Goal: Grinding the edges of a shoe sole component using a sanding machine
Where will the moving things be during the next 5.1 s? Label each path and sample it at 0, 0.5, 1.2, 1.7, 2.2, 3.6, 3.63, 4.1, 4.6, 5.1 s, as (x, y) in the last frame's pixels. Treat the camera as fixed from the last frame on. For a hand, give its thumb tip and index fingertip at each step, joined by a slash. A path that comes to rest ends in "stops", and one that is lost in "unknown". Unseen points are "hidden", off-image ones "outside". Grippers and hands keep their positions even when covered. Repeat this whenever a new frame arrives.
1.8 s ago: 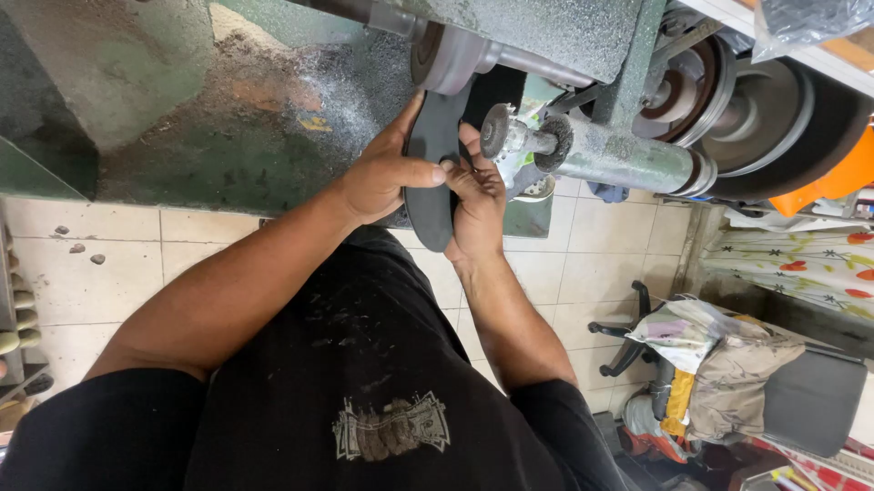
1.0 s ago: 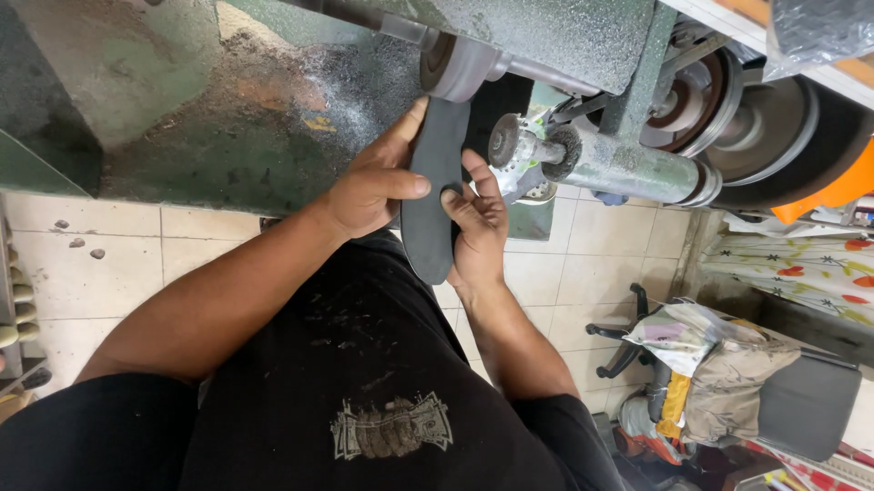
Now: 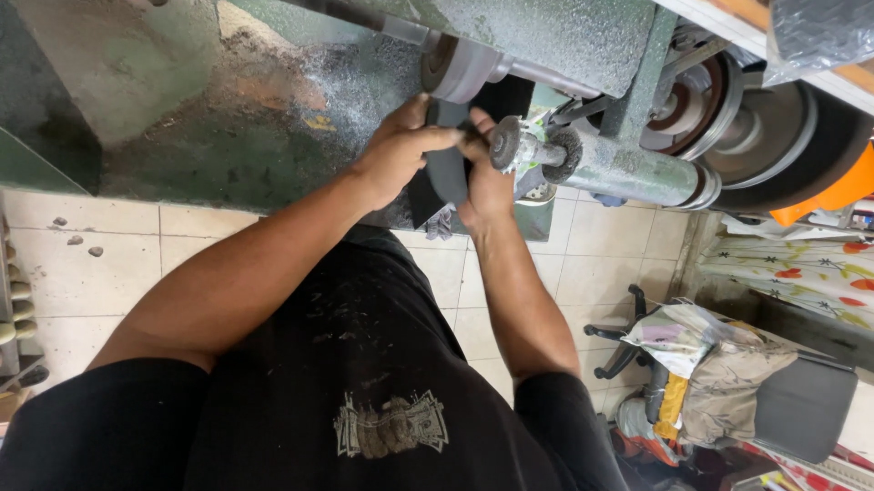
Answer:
dark gray shoe sole: (447, 136) (432, 153) (446, 134) (431, 169) (438, 158) (435, 150) (435, 151) (436, 130) (424, 117) (431, 141)
left hand: (465, 133)/(461, 105) (437, 181)/(429, 107) (455, 186)/(462, 96) (407, 180)/(423, 105) (426, 196)/(450, 103) (421, 198)/(442, 105) (423, 198)/(444, 105) (443, 183)/(460, 97) (434, 164)/(455, 93) (432, 195)/(449, 98)
right hand: (451, 133)/(464, 104) (426, 208)/(432, 195) (460, 167)/(457, 156) (437, 220)/(437, 207) (447, 206)/(450, 191) (441, 195)/(445, 184) (442, 193)/(445, 182) (442, 161)/(444, 151) (441, 142)/(438, 132) (435, 175)/(440, 169)

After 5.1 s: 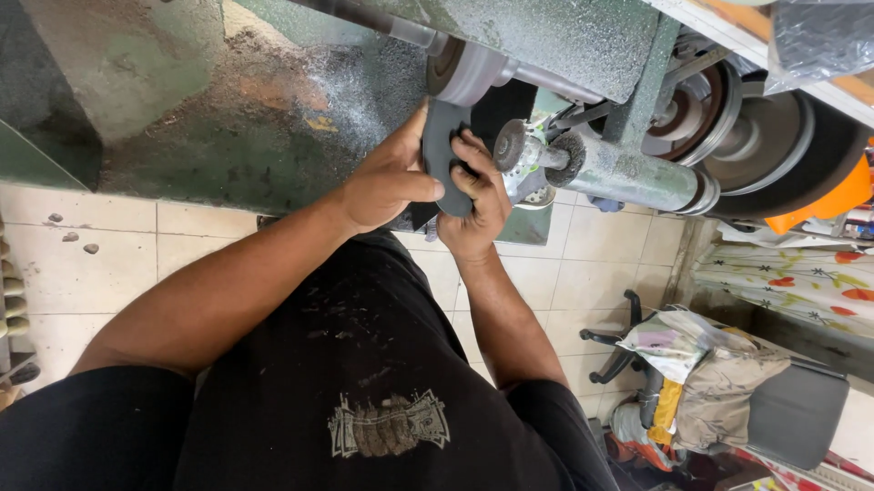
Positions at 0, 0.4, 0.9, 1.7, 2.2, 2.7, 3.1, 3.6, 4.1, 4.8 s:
dark gray shoe sole: (440, 145) (445, 128) (431, 139) (446, 123) (430, 130) (446, 129) (447, 115) (437, 131) (444, 117) (436, 123)
left hand: (439, 197)/(458, 102) (452, 182)/(469, 99) (426, 178)/(435, 96) (455, 182)/(470, 85) (418, 170)/(427, 93) (444, 193)/(473, 92) (452, 173)/(476, 106) (429, 205)/(440, 105) (452, 186)/(466, 77) (419, 186)/(430, 99)
right hand: (444, 178)/(448, 172) (450, 149)/(454, 144) (436, 167)/(440, 165) (455, 138)/(454, 133) (446, 159)/(445, 157) (458, 146)/(457, 142) (461, 132)/(453, 119) (453, 157)/(447, 152) (460, 136)/(456, 130) (449, 148)/(439, 145)

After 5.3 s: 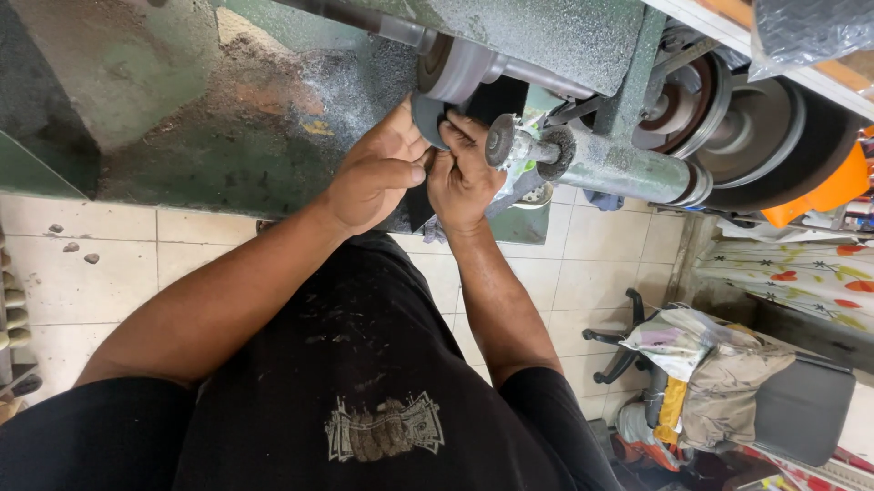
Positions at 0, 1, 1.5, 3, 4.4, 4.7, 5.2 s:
dark gray shoe sole: (427, 115) (435, 142) (455, 153) (442, 166) (435, 185) (435, 181) (431, 188)
left hand: (428, 172)/(436, 76) (414, 125)/(414, 92) (447, 129)/(459, 105) (433, 144)/(427, 90) (445, 146)/(440, 88) (438, 144)/(442, 83) (437, 164)/(446, 96)
right hand: (446, 131)/(440, 126) (429, 173)/(458, 119) (444, 176)/(471, 131) (423, 183)/(456, 137) (450, 168)/(465, 141) (444, 158)/(460, 132) (445, 178)/(462, 149)

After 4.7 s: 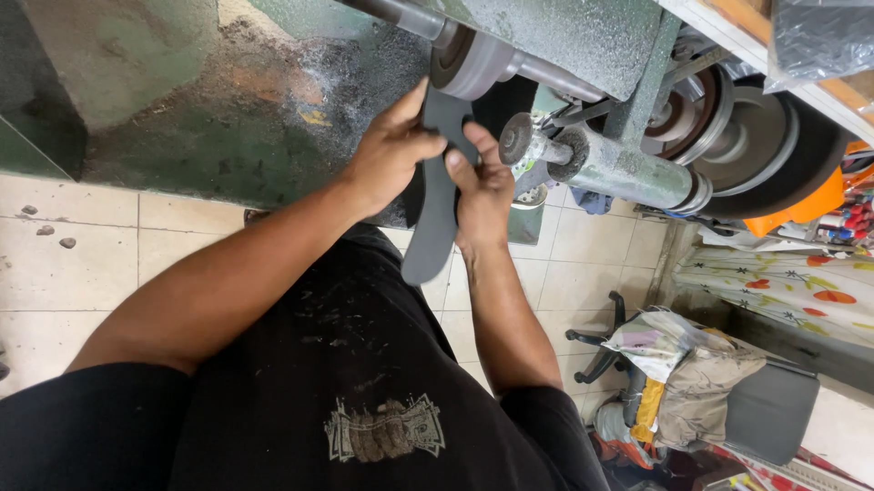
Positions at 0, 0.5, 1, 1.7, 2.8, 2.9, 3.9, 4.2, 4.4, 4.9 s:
dark gray shoe sole: (440, 177) (436, 184) (432, 174) (441, 190) (438, 195) (438, 193) (427, 162) (423, 194) (420, 196) (435, 184)
left hand: (445, 141)/(452, 80) (445, 161)/(457, 92) (455, 153)/(470, 101) (437, 182)/(440, 95) (428, 201)/(434, 104) (429, 194)/(436, 98) (432, 171)/(458, 83) (421, 171)/(421, 121) (416, 161)/(410, 108) (437, 175)/(461, 93)
right hand: (450, 155)/(466, 129) (451, 175)/(468, 146) (461, 137)/(473, 120) (453, 178)/(471, 151) (449, 192)/(465, 164) (449, 188)/(464, 161) (461, 126)/(473, 117) (451, 197)/(464, 173) (437, 226)/(435, 204) (442, 198)/(447, 179)

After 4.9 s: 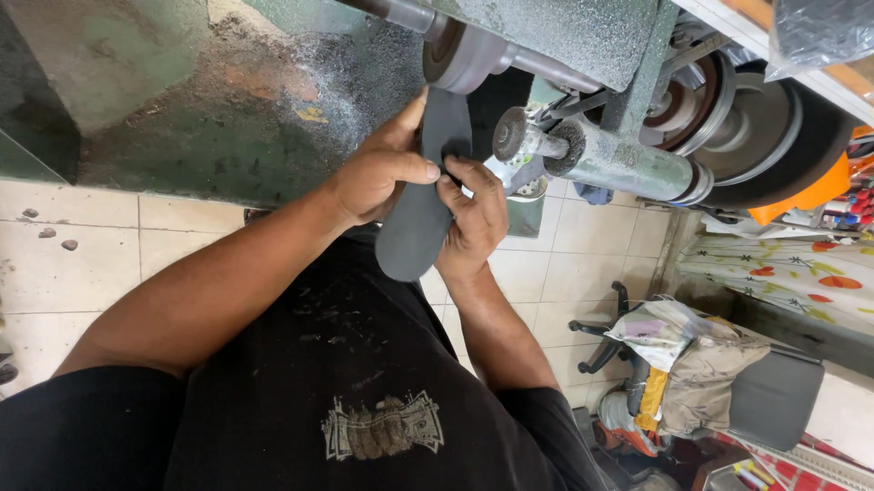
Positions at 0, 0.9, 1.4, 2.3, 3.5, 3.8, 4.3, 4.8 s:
dark gray shoe sole: (432, 180) (427, 196) (433, 183) (426, 137) (429, 115) (409, 129) (433, 142) (427, 111)
left hand: (434, 171)/(457, 86) (415, 208)/(419, 110) (437, 180)/(449, 83) (432, 165)/(455, 80) (442, 150)/(455, 113) (405, 178)/(400, 106) (434, 189)/(447, 96) (448, 158)/(460, 89)
right hand: (439, 195)/(444, 175) (422, 219)/(430, 211) (430, 189)/(439, 183) (422, 136)/(438, 127) (427, 113)/(446, 106) (412, 171)/(417, 155) (438, 175)/(439, 172) (446, 127)/(444, 126)

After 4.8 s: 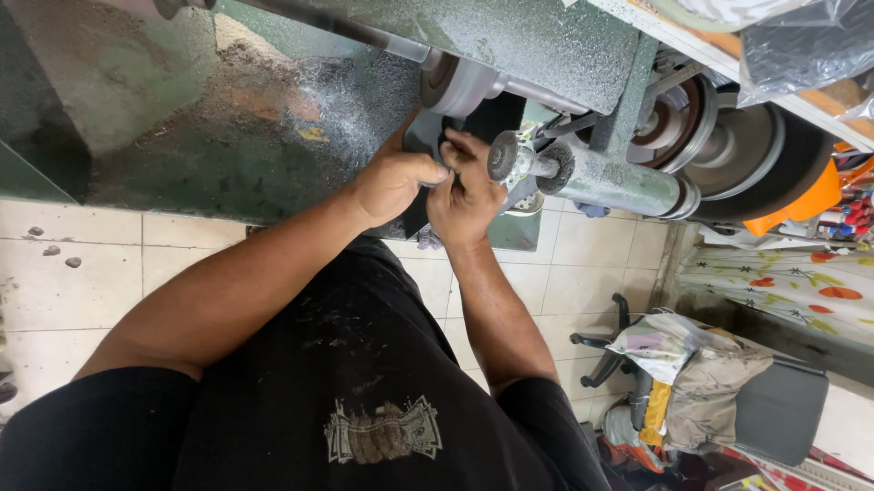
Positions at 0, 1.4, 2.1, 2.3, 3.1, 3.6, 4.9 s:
dark gray shoe sole: (426, 134) (429, 132) (434, 167) (430, 154) (432, 149) (435, 152) (433, 143)
left hand: (447, 177)/(457, 113) (453, 177)/(456, 116) (425, 209)/(431, 126) (432, 204)/(445, 120) (426, 193)/(431, 130) (447, 204)/(445, 109) (446, 204)/(448, 108)
right hand: (444, 149)/(442, 148) (454, 141)/(450, 135) (441, 195)/(444, 193) (444, 172)/(444, 168) (429, 191)/(435, 189) (447, 169)/(450, 161) (443, 161)/(447, 154)

